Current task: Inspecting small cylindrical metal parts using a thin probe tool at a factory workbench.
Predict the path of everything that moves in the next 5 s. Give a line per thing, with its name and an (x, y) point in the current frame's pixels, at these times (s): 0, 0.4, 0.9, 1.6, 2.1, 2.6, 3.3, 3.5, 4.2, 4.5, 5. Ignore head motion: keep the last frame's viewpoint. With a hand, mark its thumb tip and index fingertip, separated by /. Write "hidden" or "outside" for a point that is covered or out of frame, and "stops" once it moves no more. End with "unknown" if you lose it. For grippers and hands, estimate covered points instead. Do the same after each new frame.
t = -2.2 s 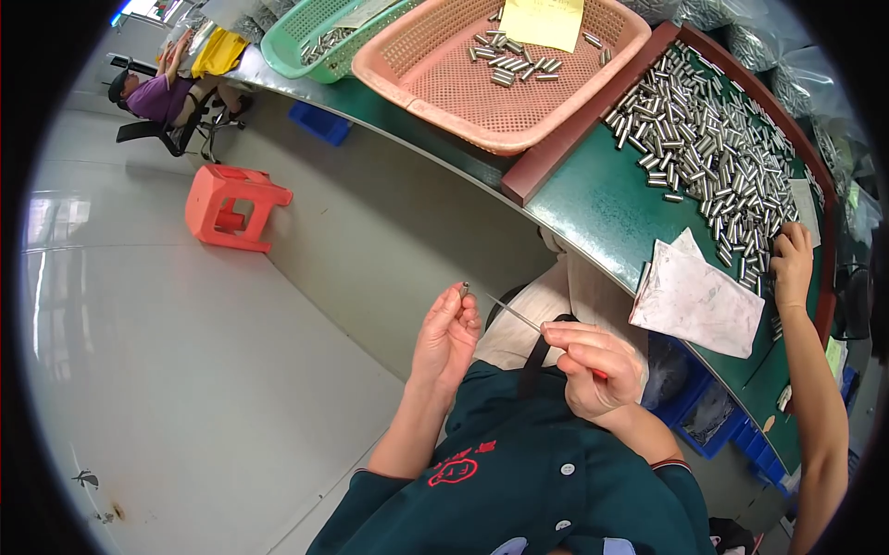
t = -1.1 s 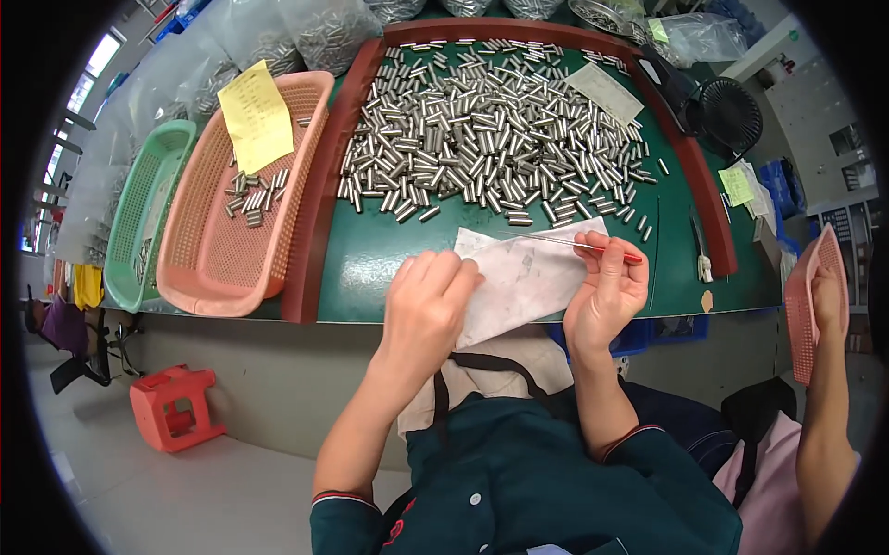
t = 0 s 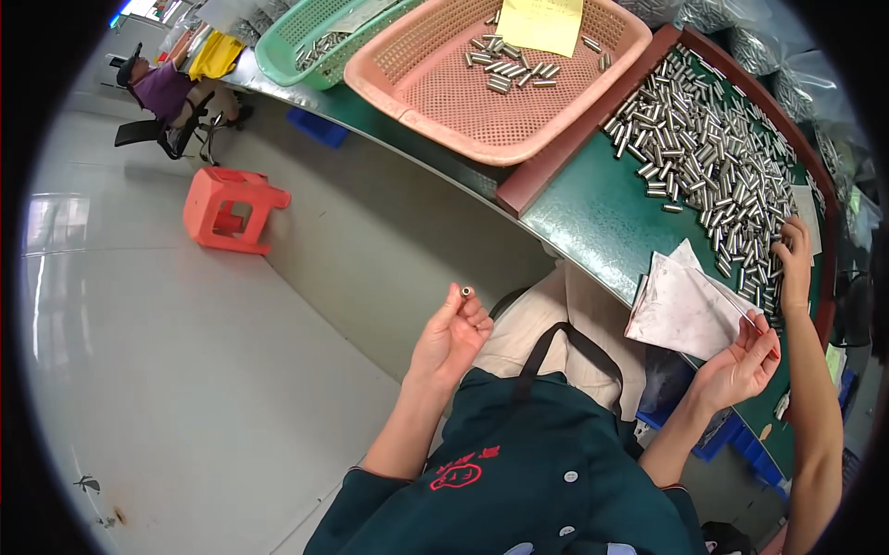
thin probe with red handle: (736, 312) (741, 316) (740, 313) (737, 310) (731, 319) (729, 325) (750, 460) (709, 419) (730, 378) (732, 380) (733, 361)
small metal cylinder: (467, 293) (468, 291) (476, 291) (480, 295) (471, 236) (479, 67) (486, 85) stops
left hand: (450, 285)/(462, 298) (450, 284)/(464, 296) (453, 284)/(469, 290) (475, 299)/(479, 271) (492, 241)/(501, 215) (516, 65)/(518, 50) (643, 254)/(642, 254) (659, 271)/(650, 268) (654, 304)/(663, 290) (651, 320)/(662, 302) (648, 308)/(657, 289)
right hand: (767, 340)/(761, 332) (769, 342)/(762, 332) (769, 340)/(762, 329) (769, 338)/(762, 329) (758, 342)/(756, 337) (747, 338)/(748, 336) (747, 455)/(753, 445) (703, 416)/(718, 411) (724, 382)/(737, 370) (726, 382)/(740, 371) (735, 367)/(744, 348)

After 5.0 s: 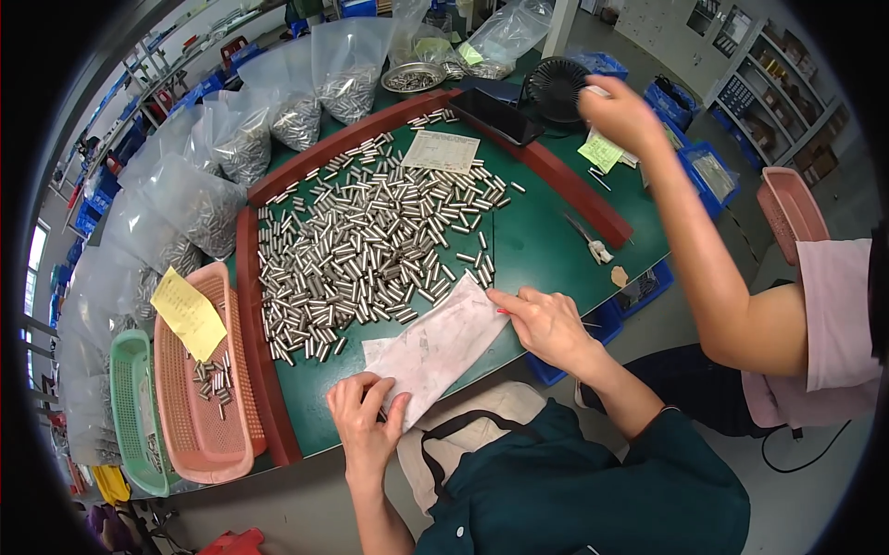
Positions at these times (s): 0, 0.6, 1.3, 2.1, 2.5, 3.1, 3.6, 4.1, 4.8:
thin probe with red handle: (506, 314) (579, 285) (606, 121) outside outside (463, 12) (542, 138) (518, 292) (512, 304)
thin dark rod: (495, 257) (526, 266) hidden hidden hidden hidden hidden hidden hidden
left hand: (402, 398)/(387, 388) (397, 381)/(382, 370) (419, 377)/(411, 363) (374, 381)/(367, 368) (383, 380)/(368, 366) (384, 382)/(367, 366) (381, 371)/(370, 363) (360, 308)/(353, 303) (356, 309)/(348, 280)
right hand: (514, 311)/(499, 297) (566, 281)/(564, 273) (598, 130)/(597, 120) outside outside outside (560, 80)/(561, 138) (522, 295)/(512, 300) (516, 313)/(503, 314)

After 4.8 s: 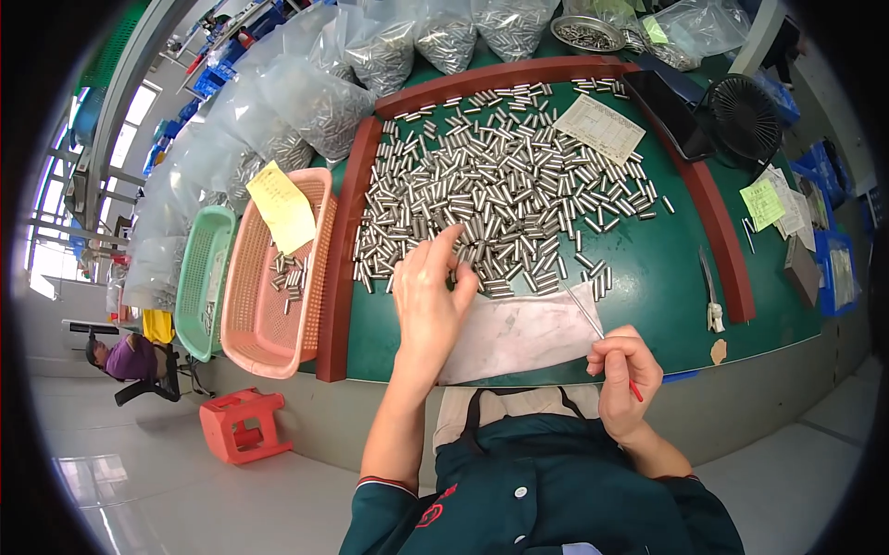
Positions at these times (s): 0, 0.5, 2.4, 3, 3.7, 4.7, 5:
thin probe with red handle: (606, 343) (435, 409) (383, 441) (380, 437) (382, 431) stops
small metal cylinder: hidden (371, 404) (361, 420) (363, 415) (354, 415) (362, 416) (363, 416)
left hand: (452, 270)/(454, 239) (367, 414)/(366, 408) (364, 430)/(358, 428) (366, 425)/(359, 423) (358, 422)/(350, 418) (353, 425)/(359, 415) (356, 425)/(360, 416)
right hand: (604, 353)/(592, 349) (443, 432)/(430, 419) (401, 457)/(379, 446) (399, 455)/(386, 447) (404, 444)/(387, 441) unknown

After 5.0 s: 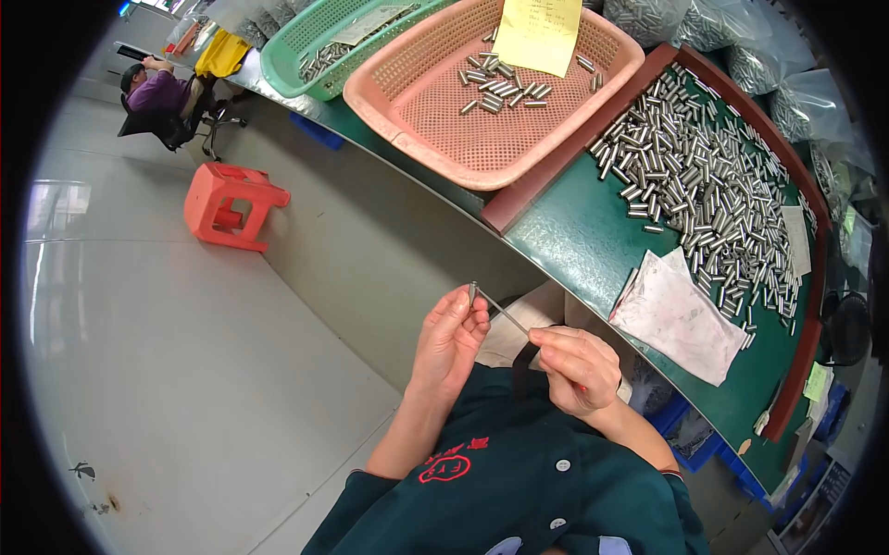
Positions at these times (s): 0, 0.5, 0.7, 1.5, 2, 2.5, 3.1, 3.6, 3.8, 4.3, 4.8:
thin probe with red handle: (529, 334) (514, 334) (510, 338) (532, 336) (530, 335) (523, 347) (530, 331) stops
small metal cylinder: (472, 293) (469, 290) (466, 288) (469, 291) (472, 297) (444, 286) (461, 301) (467, 303) (467, 303) (466, 305) (461, 310)
left hand: (456, 298)/(467, 290) (459, 300)/(465, 288) (454, 298)/(458, 286) (459, 300)/(462, 288) (461, 307)/(463, 296) (435, 294)/(435, 283) (453, 307)/(452, 296) (463, 310)/(461, 299) stops
right hand: (531, 353)/(543, 348) (526, 359)/(524, 352) (517, 367)/(520, 357) (529, 356)/(544, 343) (529, 354)/(541, 342) (539, 369)/(549, 361) (547, 341)/(551, 335) (541, 336)/(547, 333) stops

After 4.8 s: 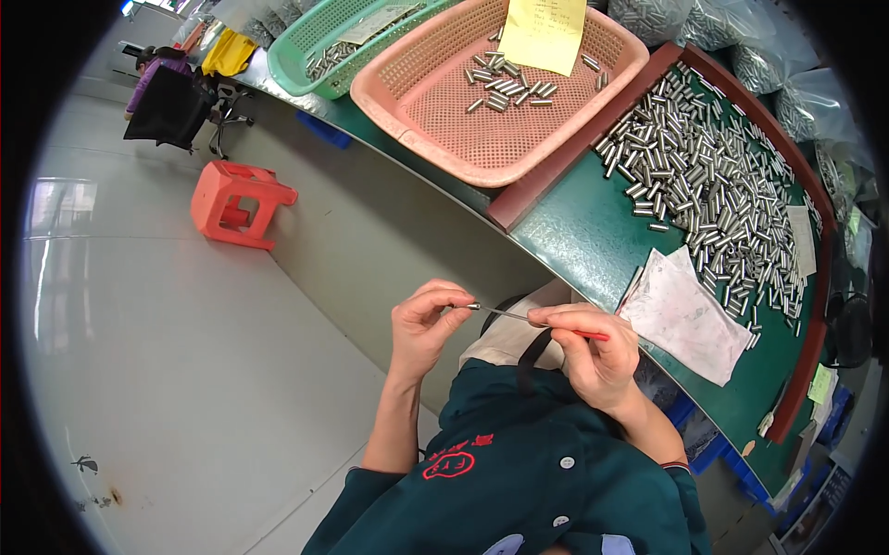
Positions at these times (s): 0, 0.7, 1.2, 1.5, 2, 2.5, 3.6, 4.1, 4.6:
thin probe with red handle: (539, 323) (587, 370) (729, 339) (723, 339) (719, 341) (723, 341) hidden (728, 341) (727, 341)
small metal cylinder: (468, 307) (472, 307) (646, 302) (635, 297) (616, 289) (521, 295) (524, 298) (516, 291) (503, 290)
left hand: (466, 312)/(467, 300) (463, 311)/(471, 304) (641, 305)/(651, 294) (650, 298)/(656, 290) (611, 295)/(615, 281) (516, 300)/(516, 289) (512, 298)/(523, 293) (501, 289)/(515, 287) (487, 282)/(509, 291)
right hand: (546, 331)/(554, 324) (584, 369)/(598, 360) (750, 363)/(748, 353) (745, 359)/(744, 351) (741, 359)/(739, 351) (751, 360)/(743, 350) unknown

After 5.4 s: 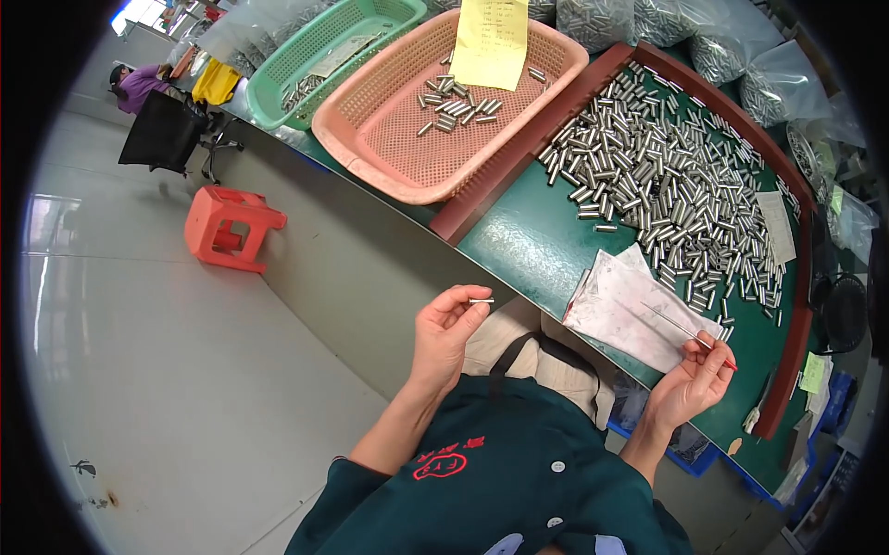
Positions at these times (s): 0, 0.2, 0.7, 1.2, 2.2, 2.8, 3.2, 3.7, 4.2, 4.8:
thin probe with red handle: (692, 337) (693, 336) (692, 337) (687, 340) hidden (680, 339) (553, 357) (508, 337) (491, 338) (490, 341)
small metal cylinder: (481, 301) (480, 297) (480, 296) (401, 145) (429, 129) stops
small metal cylinder: hidden hidden hidden hidden hidden (630, 239) (466, 299) (460, 307) (453, 303) (439, 301)
left hand: (481, 310)/(482, 294) (483, 304)/(484, 287) (493, 303)/(488, 285) (430, 154)/(420, 135) (666, 229)/(680, 205) (622, 250)/(629, 220) (458, 307)/(462, 290) (449, 314)/(451, 306) (443, 313)/(445, 303) (436, 310)/(431, 300)

